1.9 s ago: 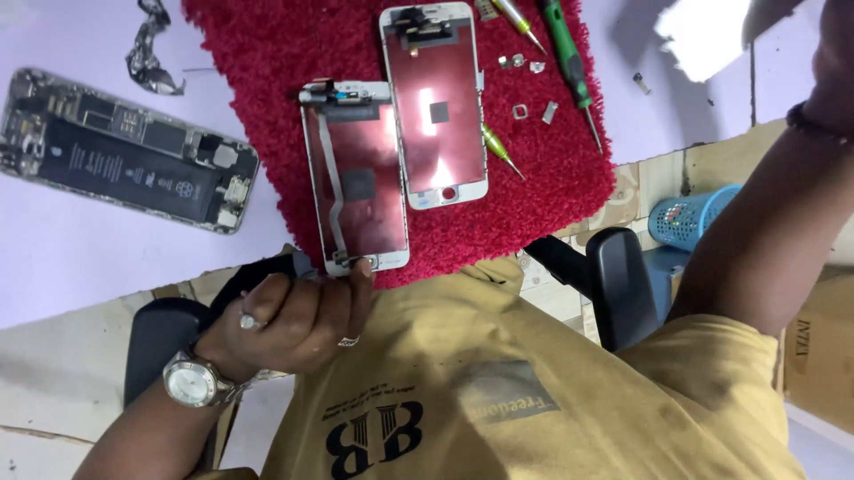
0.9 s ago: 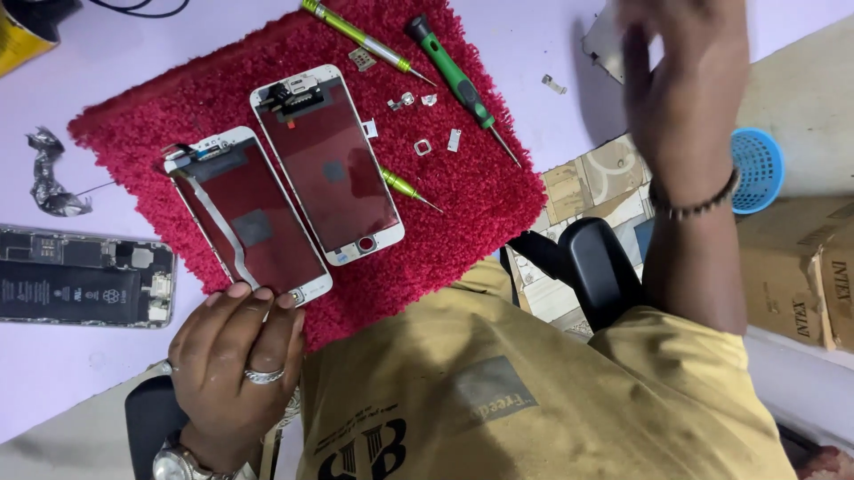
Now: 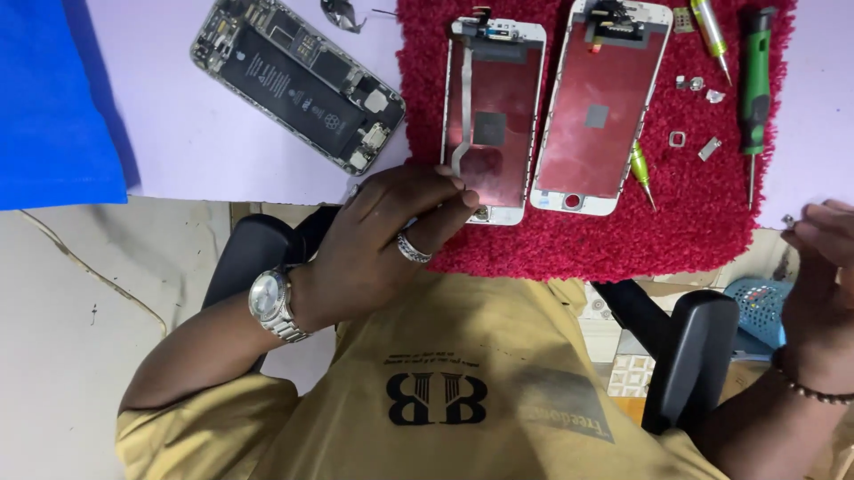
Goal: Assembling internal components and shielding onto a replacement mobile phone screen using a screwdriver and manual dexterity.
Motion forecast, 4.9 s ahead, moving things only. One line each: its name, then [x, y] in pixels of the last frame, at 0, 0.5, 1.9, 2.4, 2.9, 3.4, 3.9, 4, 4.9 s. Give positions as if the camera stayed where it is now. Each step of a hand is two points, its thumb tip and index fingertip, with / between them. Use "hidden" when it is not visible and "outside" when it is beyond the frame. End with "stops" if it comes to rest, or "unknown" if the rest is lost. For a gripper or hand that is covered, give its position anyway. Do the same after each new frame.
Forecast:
home button flex cable: [466, 120] [466, 120] [477, 50] [487, 90] [495, 126] [502, 157] [479, 148] [474, 154] [459, 172]
small metal bracket: [790, 220] [693, 245] hidden hidden hidden hidden hidden hidden [501, 200]
left hand: [462, 216]/[466, 191] [461, 203]/[460, 179] [470, 213]/[459, 192] [485, 222]/[488, 212] [474, 227]/[472, 203] [461, 202]/[459, 210] [468, 166]/[451, 174] [467, 177]/[444, 178] [433, 191]/[436, 199]
right hand: [800, 227]/[800, 232] [699, 274]/[704, 274] [529, 60]/[553, 53] unknown

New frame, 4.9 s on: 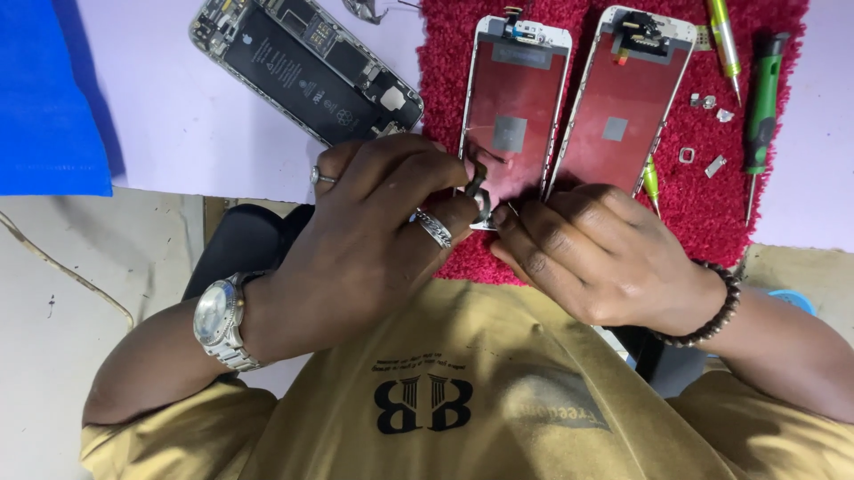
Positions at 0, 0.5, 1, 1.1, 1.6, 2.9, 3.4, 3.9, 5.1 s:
small metal bracket: [512, 209] [510, 217] [587, 233] [581, 237] [556, 253] [522, 278] [514, 274] [504, 285] [504, 313]
left hand: [451, 200]/[455, 208] [457, 259]/[466, 247] [462, 248]/[468, 236] [461, 244]/[469, 238] [480, 231]/[459, 218] [503, 277]/[482, 268] [501, 282]/[481, 277] [494, 308]/[488, 308] [485, 311]/[484, 303]
right hand: [498, 244]/[503, 224] [505, 241]/[500, 220] [574, 246]/[573, 236] [593, 260]/[584, 244] [564, 272]/[584, 244] [538, 271]/[533, 291] [525, 276]/[521, 285] [507, 296]/[521, 286] [515, 317]/[530, 312]

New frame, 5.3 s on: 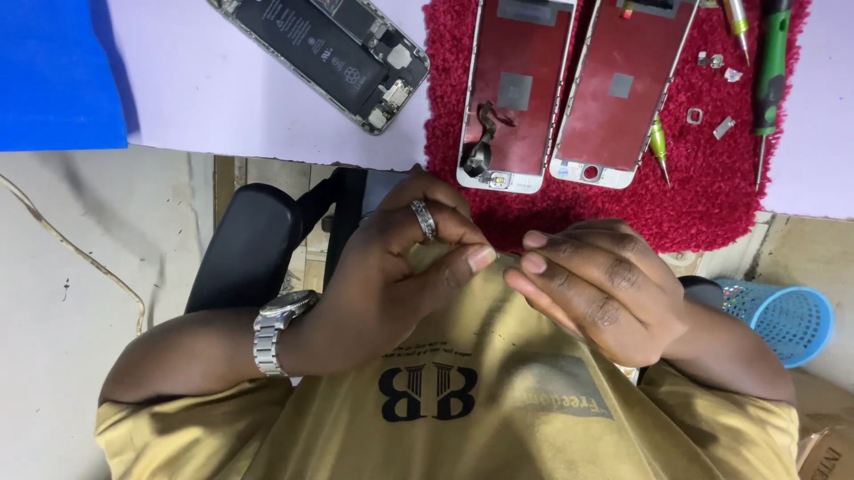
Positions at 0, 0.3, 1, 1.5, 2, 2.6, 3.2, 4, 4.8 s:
small metal bracket: [507, 255] [505, 252] [523, 179] [513, 175] [505, 174] [498, 173] [505, 174] [507, 179] [520, 182]
left hand: [485, 252]/[488, 254] [483, 250]/[485, 251] [470, 182]/[465, 154] [477, 159]/[466, 163] [473, 160]/[463, 155] [470, 159]/[470, 161] [480, 159]/[473, 154] [485, 175]/[468, 153] [494, 188]/[501, 161]
right hand: [511, 273]/[535, 263] [508, 262]/[527, 247] [531, 191]/[548, 180] [522, 190]/[538, 175] [510, 189]/[528, 169] [503, 190]/[518, 165] [532, 202]/[562, 179] [537, 196]/[525, 180] [556, 195]/[558, 170]

